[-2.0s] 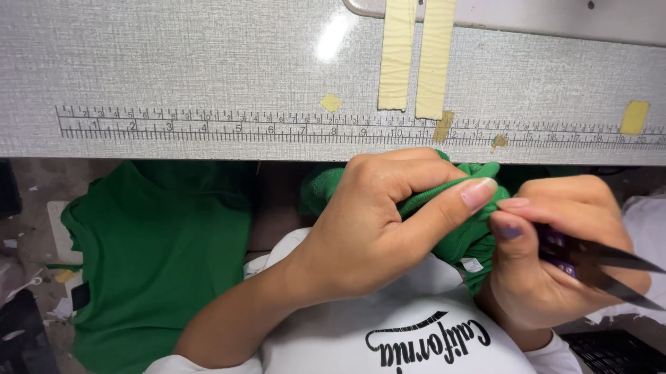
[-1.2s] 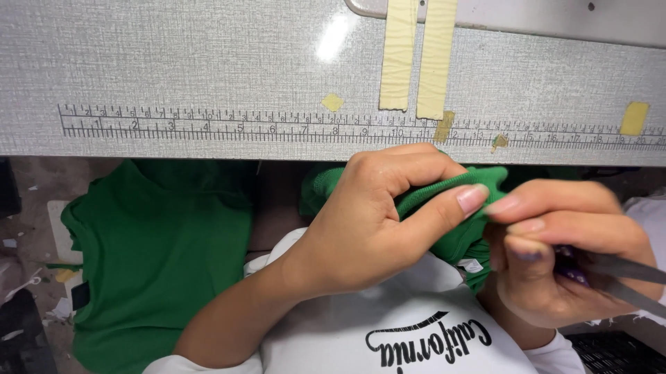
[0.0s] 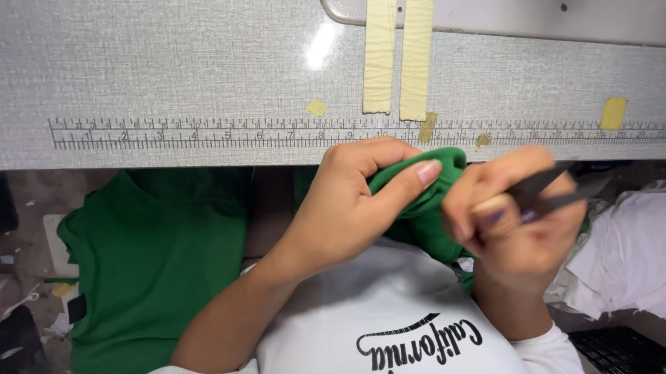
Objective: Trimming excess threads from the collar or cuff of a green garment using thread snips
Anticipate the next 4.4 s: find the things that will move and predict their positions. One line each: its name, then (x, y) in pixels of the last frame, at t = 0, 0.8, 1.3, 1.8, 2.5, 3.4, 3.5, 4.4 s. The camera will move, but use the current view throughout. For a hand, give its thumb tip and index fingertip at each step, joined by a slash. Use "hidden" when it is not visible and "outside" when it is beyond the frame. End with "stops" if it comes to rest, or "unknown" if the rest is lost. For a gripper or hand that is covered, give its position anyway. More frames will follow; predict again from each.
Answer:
green garment with ribbed edge: (429, 208) (433, 201) (424, 182) (425, 186) (434, 188) (418, 187) (417, 184) (421, 223)
purple thread snips: (533, 199) (515, 234) (469, 248) (477, 254) (480, 257) (469, 254) (470, 254) (477, 257)
left hand: (432, 164)/(413, 194) (420, 154)/(403, 187) (438, 181)/(423, 219) (443, 190)/(428, 224) (444, 198)/(435, 223) (439, 191)/(428, 200) (439, 190)/(429, 200) (447, 189)/(443, 196)
right hand: (495, 188)/(493, 190) (495, 255)/(465, 223) (491, 229)/(429, 229) (500, 223)/(435, 235) (504, 225)/(439, 241) (497, 230)/(431, 235) (499, 229)/(433, 236) (502, 229)/(435, 241)

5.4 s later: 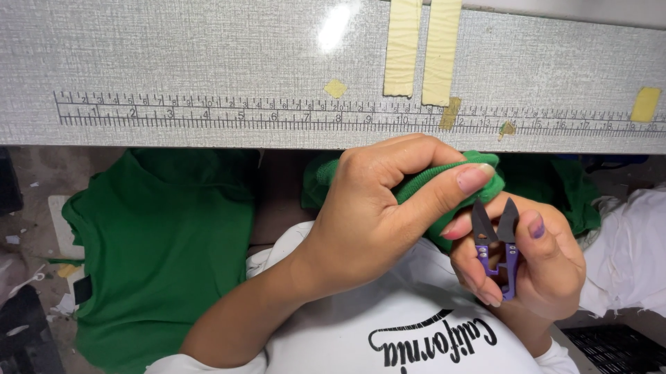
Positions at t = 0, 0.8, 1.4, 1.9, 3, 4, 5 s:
green garment with ribbed edge: (442, 223) (447, 225) (448, 227) (446, 230) (439, 186) (444, 186) (460, 218)
purple thread snips: (496, 247) (500, 254) (501, 257) (500, 252) (497, 255) (497, 255) (548, 209)
left hand: (474, 172)/(475, 189) (476, 175)/(472, 190) (477, 178)/(473, 193) (480, 177)/(471, 196) (487, 177)/(483, 204) (482, 183)/(470, 203) (476, 168)/(467, 190)
right hand: (529, 218)/(453, 227) (535, 230)/(454, 235) (535, 231)/(458, 241) (532, 225)/(456, 236) (539, 241)/(466, 231) (535, 235)/(462, 240) (503, 208)/(507, 173)

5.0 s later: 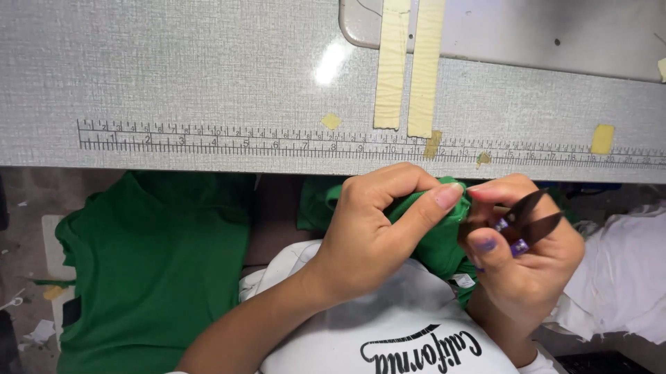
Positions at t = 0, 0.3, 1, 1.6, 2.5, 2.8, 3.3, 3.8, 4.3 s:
green garment with ribbed edge: (442, 237) (443, 237) (410, 204) (393, 193) (440, 217) (424, 187) (443, 183) (447, 183) (453, 191)
purple thread snips: (517, 229) (528, 231) (523, 192) (484, 206) (526, 186) (499, 162) (478, 256) (480, 252) (487, 256)
left hand: (453, 192)/(447, 212) (448, 189)/(443, 208) (379, 147)/(367, 181) (378, 127)/(373, 163) (419, 197)/(427, 209) (422, 191)/(406, 205) (432, 192)/(443, 187) (437, 196)/(451, 190) (446, 208)/(453, 202)
right hand: (478, 228)/(482, 197) (490, 210)/(488, 214) (475, 183)/(470, 185) (427, 196)/(443, 180) (487, 195)/(476, 194) (473, 155)/(458, 157) (502, 232)/(440, 243) (499, 220)/(434, 239) (514, 225)/(448, 249)

